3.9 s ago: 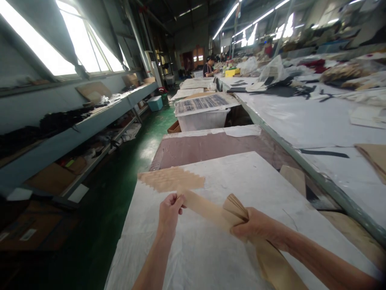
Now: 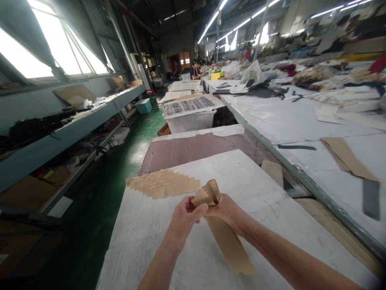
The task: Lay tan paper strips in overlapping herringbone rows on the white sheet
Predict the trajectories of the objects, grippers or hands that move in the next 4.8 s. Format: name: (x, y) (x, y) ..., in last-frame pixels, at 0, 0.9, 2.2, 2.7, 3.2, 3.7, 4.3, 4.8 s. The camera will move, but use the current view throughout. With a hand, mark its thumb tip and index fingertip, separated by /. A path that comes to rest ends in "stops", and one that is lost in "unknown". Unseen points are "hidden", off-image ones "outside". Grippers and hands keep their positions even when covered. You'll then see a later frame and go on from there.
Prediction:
bundle of tan paper strips: (218, 222) (224, 234) (233, 219) (215, 195) (215, 194) (212, 198) (212, 197) (236, 211)
tan paper strip: hidden (204, 207) (189, 203) (180, 189) (181, 190) (180, 191) stops
left hand: (206, 204)/(202, 202) (187, 205)/(192, 208) (166, 200)/(168, 204) (159, 194)/(161, 198) (157, 194)/(160, 201) (157, 196)/(159, 202) (159, 195)/(160, 192) (174, 200)/(174, 199)
right hand: (201, 212)/(201, 206) (205, 218)/(203, 215) (214, 213)/(217, 213) (200, 184)/(204, 186) (201, 182)/(206, 183) (200, 183)/(206, 183) (201, 184)/(204, 182) (215, 190)/(219, 193)

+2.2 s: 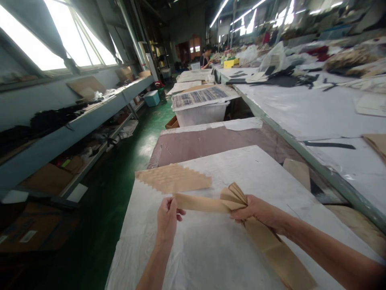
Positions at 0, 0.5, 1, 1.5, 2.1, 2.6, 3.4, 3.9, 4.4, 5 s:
bundle of tan paper strips: (255, 226) (230, 195) (229, 194) (225, 198) (225, 197) (257, 216) (261, 246) (250, 210) (236, 197) (235, 198)
tan paper strip: (202, 204) (191, 187) (191, 187) (191, 188) (191, 189) (192, 191) (192, 191) hidden hidden hidden
tan paper strip: hidden hidden hidden hidden hidden hidden (227, 218) (204, 197) (197, 189) (197, 191)
left hand: (176, 198)/(178, 202) (168, 190)/(170, 194) (167, 190)/(169, 198) (166, 192)/(169, 198) (168, 191)/(169, 187) (185, 197)/(184, 196) (217, 205)/(213, 211) (178, 195)/(179, 201) (174, 194)/(174, 201) (175, 195)/(174, 202)
right hand: (231, 216)/(234, 217) (213, 183)/(217, 185) (213, 180)/(218, 181) (212, 181)/(218, 181) (213, 182)/(217, 180) (232, 191)/(235, 194) (239, 236)/(234, 228) (230, 198)/(231, 197) (218, 184)/(224, 185) (219, 184)/(224, 183)

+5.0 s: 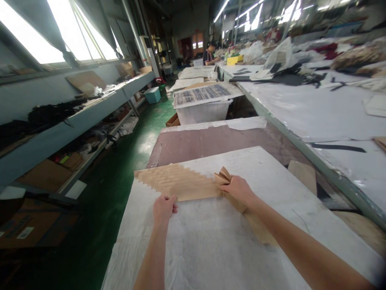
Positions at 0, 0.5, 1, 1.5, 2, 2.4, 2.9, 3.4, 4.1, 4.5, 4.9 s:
bundle of tan paper strips: (238, 201) (237, 201) (238, 202) (292, 214) (232, 194) (222, 189) (225, 191) (226, 188) (225, 191) (234, 195) (229, 195)
tan paper strip: (198, 193) (198, 193) (197, 193) (199, 193) (199, 193) (199, 193) (196, 194) (195, 190) (194, 192) (195, 202) (193, 195)
left hand: (174, 197)/(174, 204) (175, 197)/(174, 204) (174, 195)/(169, 195) (182, 204)/(184, 198) (183, 205)/(184, 196) (183, 204)/(185, 195) (182, 204)/(183, 194) (180, 204)/(183, 196) (174, 193)/(176, 190) (172, 208)/(172, 205) (170, 193)/(166, 186)
right hand: (221, 186)/(226, 185) (222, 188)/(226, 185) (221, 189)/(226, 184) (269, 195)/(271, 189) (214, 189)/(212, 183) (207, 186)/(207, 179) (208, 187)/(205, 184) (207, 188)/(206, 184) (212, 189)/(209, 185) (217, 196)/(211, 192) (214, 186)/(213, 180)

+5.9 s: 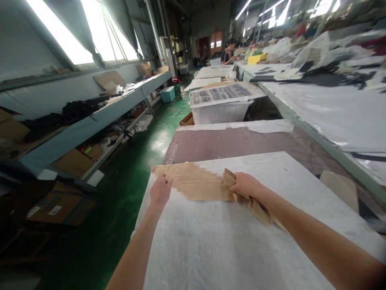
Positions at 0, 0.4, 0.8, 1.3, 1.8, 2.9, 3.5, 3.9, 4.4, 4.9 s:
bundle of tan paper strips: (249, 200) (249, 199) (249, 197) (275, 204) (254, 199) (261, 203) (278, 208) (340, 281) outside outside
left hand: (173, 181)/(169, 178) (207, 208)/(200, 194) (209, 211)/(202, 195) (209, 211)/(202, 195) (210, 210)/(203, 197) (206, 203)/(202, 193) (209, 210)/(204, 196) (291, 235)/(276, 220) (283, 233)/(281, 234) (289, 239)/(271, 216)
right hand: (233, 189)/(234, 183) (232, 189)/(233, 184) (236, 191)/(235, 184) (259, 189)/(261, 186) (241, 194)/(238, 186) (243, 192)/(241, 185) (260, 196)/(261, 191) (287, 242)/(281, 226) (295, 262)/(281, 247) (304, 270)/(284, 244)

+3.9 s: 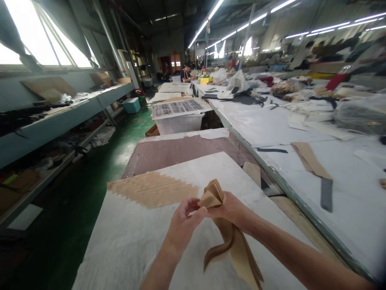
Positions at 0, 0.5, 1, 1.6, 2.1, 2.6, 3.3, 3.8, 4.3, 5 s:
bundle of tan paper strips: (229, 227) (231, 241) (231, 244) (229, 247) (226, 245) (227, 246) (230, 248) (231, 253) (232, 251) (276, 245)
tan paper strip: hidden hidden hidden hidden hidden hidden hidden (216, 225) (210, 227) (217, 251)
left hand: (204, 207)/(202, 201) (203, 209)/(205, 210) (205, 211)/(201, 199) (200, 214)/(200, 222) (209, 241)/(201, 215) unknown
right hand: (205, 214)/(205, 205) (209, 226)/(206, 220) (211, 228)/(206, 217) (206, 225)/(201, 217) (211, 226)/(205, 217) (212, 232)/(209, 225) (214, 233)/(208, 225) (217, 239)/(209, 226) (218, 232)/(216, 221) (265, 207)/(254, 208)

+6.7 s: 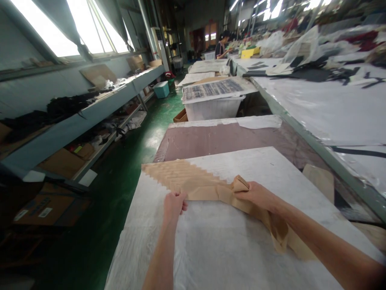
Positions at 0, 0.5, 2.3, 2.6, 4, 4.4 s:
bundle of tan paper strips: (262, 212) (261, 213) (319, 268) hidden (273, 218) (272, 220)
tan paper strip: (209, 193) (207, 194) (216, 202) (216, 202) hidden hidden
tan paper strip: hidden hidden (268, 246) (243, 234) (218, 203) (218, 202)
left hand: (186, 194)/(185, 200) (185, 197)/(185, 202) (248, 227)/(243, 231) (206, 217)/(204, 222) (191, 199)/(189, 207) (191, 199)/(186, 203)
right hand: (236, 195)/(237, 197) (238, 193)/(240, 197) (282, 254)/(274, 246) unknown

